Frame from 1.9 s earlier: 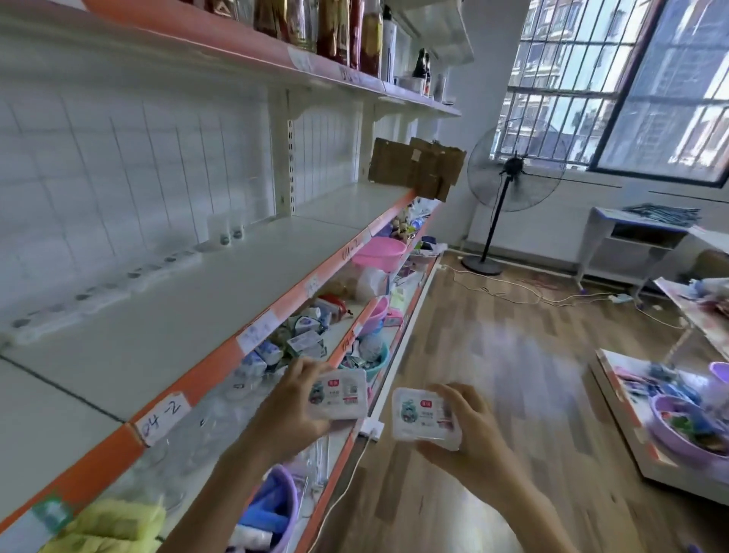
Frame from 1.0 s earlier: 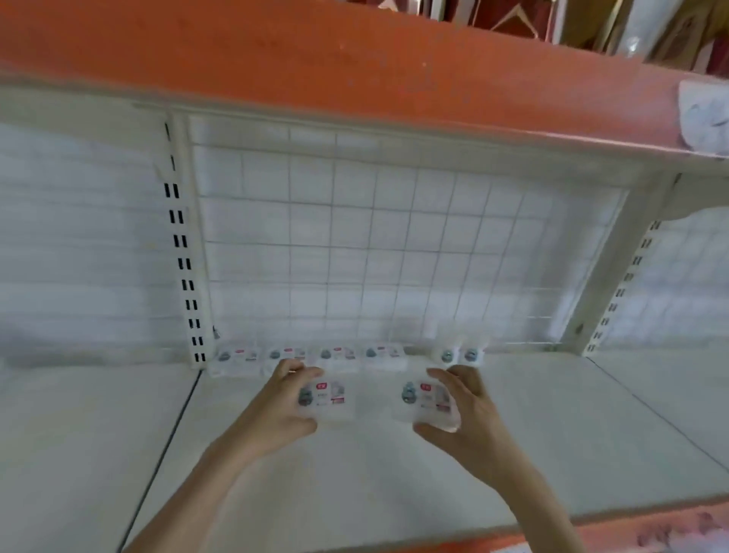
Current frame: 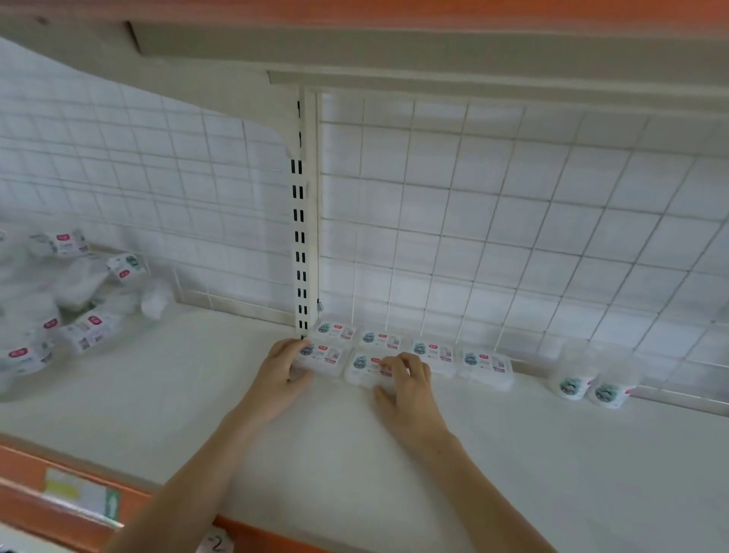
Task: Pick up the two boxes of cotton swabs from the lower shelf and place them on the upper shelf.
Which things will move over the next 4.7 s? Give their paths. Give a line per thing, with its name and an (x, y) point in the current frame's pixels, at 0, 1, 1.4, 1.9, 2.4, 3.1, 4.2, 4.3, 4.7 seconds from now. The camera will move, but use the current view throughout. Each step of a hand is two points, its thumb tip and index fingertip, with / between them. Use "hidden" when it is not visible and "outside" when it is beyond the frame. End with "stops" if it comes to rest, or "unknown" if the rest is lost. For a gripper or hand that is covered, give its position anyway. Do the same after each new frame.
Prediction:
left hand: (311, 372)/(309, 344) (332, 375)/(329, 356) (346, 542)/(349, 492) outside unknown
right hand: (379, 387)/(379, 361) (387, 400)/(393, 370) outside/(435, 530) outside outside outside outside/(0, 237) outside outside

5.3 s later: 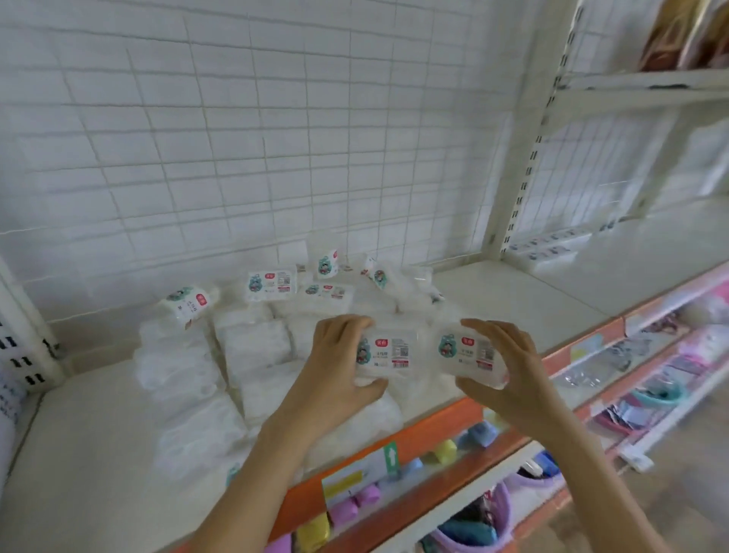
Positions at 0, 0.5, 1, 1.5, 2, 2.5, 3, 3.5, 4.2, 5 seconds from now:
clear flat cotton swab box: (385, 351) (637, 485) outside outside (678, 259) (595, 244) (579, 248) (580, 247) stops
clear flat cotton swab box: (467, 351) outside outside outside outside (614, 241) (600, 241) stops
left hand: (390, 376)/(377, 314) (654, 519)/(638, 432) outside outside (713, 269)/(658, 249) (615, 241)/(578, 245) (593, 252)/(564, 248) (590, 254)/(569, 246) (662, 259)/(637, 259) outside
right hand: (455, 380)/(460, 324) outside outside outside outside (623, 247)/(610, 226) (617, 244)/(593, 238) (616, 243)/(594, 236) (695, 246)/(672, 245) outside

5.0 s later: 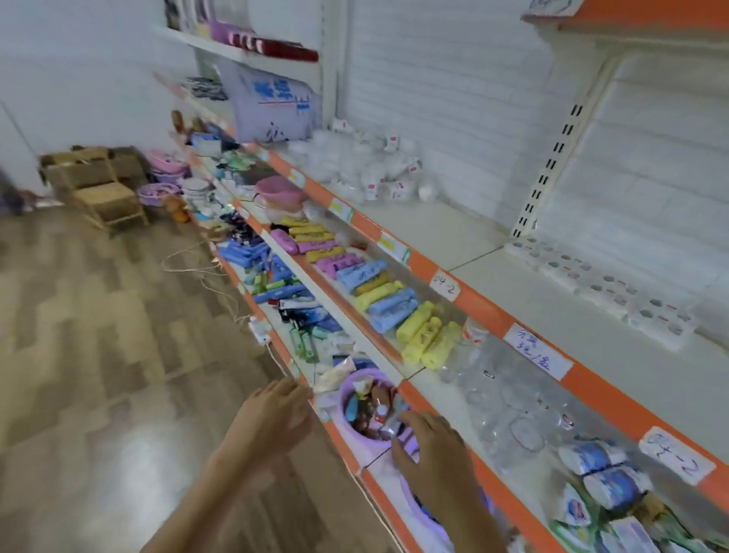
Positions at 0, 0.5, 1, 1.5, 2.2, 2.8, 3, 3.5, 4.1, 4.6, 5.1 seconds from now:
clear flat cotton swab box: hidden hidden hidden hidden (303, 145) (300, 145) (298, 142) (300, 131) (304, 178) (302, 265) (425, 282)
clear flat cotton swab box: hidden hidden hidden hidden (317, 149) (314, 148) (315, 150) (311, 129) (299, 205) (259, 299) (393, 340)
left hand: (306, 420)/(307, 413) (163, 299)/(166, 298) (218, 204)/(221, 194) (276, 145)/(280, 142) (295, 145)/(308, 144) (301, 135)/(303, 139) (292, 141)/(306, 140) (293, 141)/(301, 120) (292, 179)/(319, 173) (289, 263)/(323, 261) (399, 285)/(451, 279)
right hand: (393, 440)/(395, 423) (223, 302)/(231, 293) (258, 207)/(260, 202) (308, 144)/(311, 139) (314, 149)/(322, 142) (315, 141)/(322, 142) (306, 152)/(323, 148) (309, 135)/(318, 116) (286, 212)/(312, 198) (250, 301)/(280, 293) (378, 343)/(423, 329)

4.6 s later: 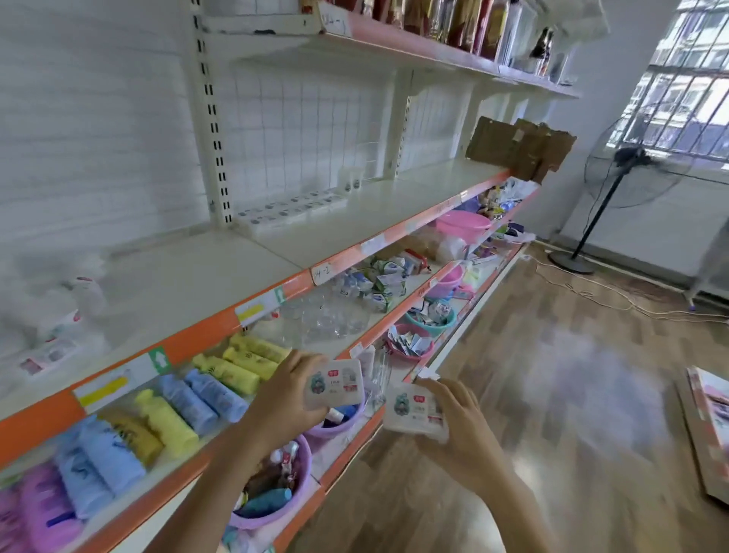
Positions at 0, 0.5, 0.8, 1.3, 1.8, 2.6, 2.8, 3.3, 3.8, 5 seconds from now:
clear flat cotton swab box: (334, 384) (363, 268) (345, 211) (332, 215) (326, 219) (326, 216) stops
clear flat cotton swab box: (416, 410) (419, 293) (404, 224) (376, 199) (353, 204) stops
left hand: (329, 406)/(329, 355) (373, 279)/(359, 249) (351, 216)/(340, 190) (341, 216)/(330, 194) (338, 219)/(323, 203) (342, 214)/(325, 214) (340, 216)/(325, 213) (339, 216)/(325, 212) (339, 216)/(327, 208) (345, 212)/(324, 209)
right hand: (410, 434)/(415, 374) (417, 306)/(417, 269) (403, 234)/(402, 205) (379, 207)/(372, 185) (361, 208)/(346, 189) (360, 209)/(349, 200) (360, 208)/(349, 200) (360, 208)/(348, 202) (360, 206)/(347, 201) (358, 213)/(349, 192)

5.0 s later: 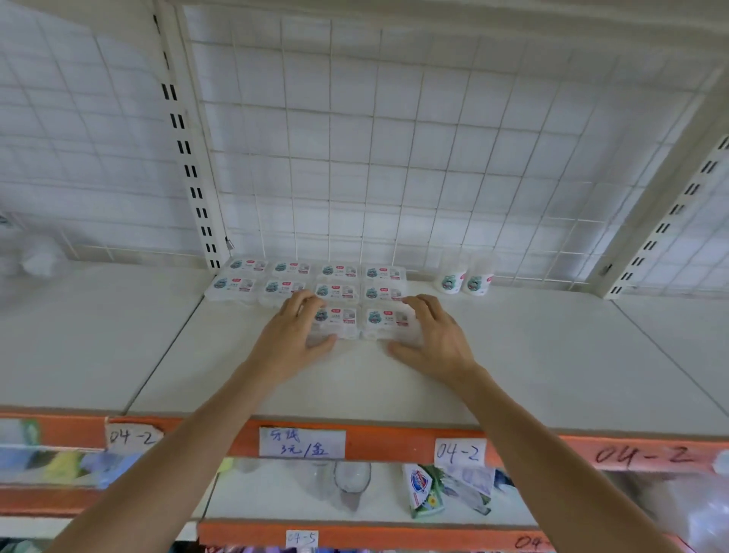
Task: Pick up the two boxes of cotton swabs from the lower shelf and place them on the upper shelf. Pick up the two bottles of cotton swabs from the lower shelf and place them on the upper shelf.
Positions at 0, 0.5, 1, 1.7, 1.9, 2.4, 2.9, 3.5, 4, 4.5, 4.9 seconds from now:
left hand: (333, 338)/(322, 311) (284, 458)/(276, 436) outside outside outside outside outside outside outside outside outside
right hand: (388, 346)/(404, 298) (405, 425)/(398, 388) outside outside outside outside outside outside outside outside outside

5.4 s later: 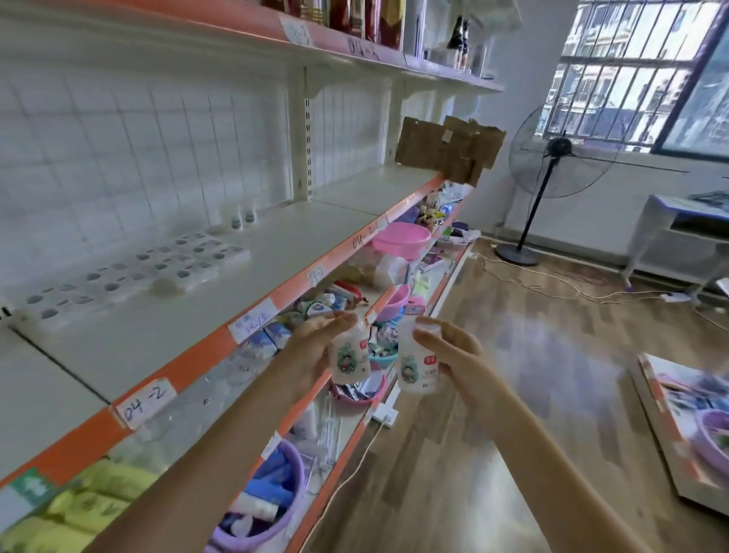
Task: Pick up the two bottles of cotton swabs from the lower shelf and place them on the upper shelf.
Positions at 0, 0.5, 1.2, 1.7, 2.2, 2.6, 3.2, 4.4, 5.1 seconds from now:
clear round cotton swab bottle: (350, 351) (342, 257) (299, 205) (268, 204) stops
clear round cotton swab bottle: (418, 357) (384, 254) (322, 193) (284, 200) (279, 200) stops
left hand: (366, 324)/(360, 320) (352, 233)/(347, 236) (309, 193)/(292, 187) (278, 194)/(256, 189) (270, 192)/(255, 184) (268, 192)/(257, 184) (270, 192)/(256, 184) (285, 202)/(272, 205) (395, 327)/(382, 334)
right hand: (418, 338)/(411, 320) (383, 235)/(379, 230) (318, 184)/(312, 176) (284, 193)/(273, 185) (278, 191)/(271, 185) (276, 188)/(271, 185) (278, 188)/(270, 185) (314, 196)/(306, 196) (401, 278)/(385, 281)

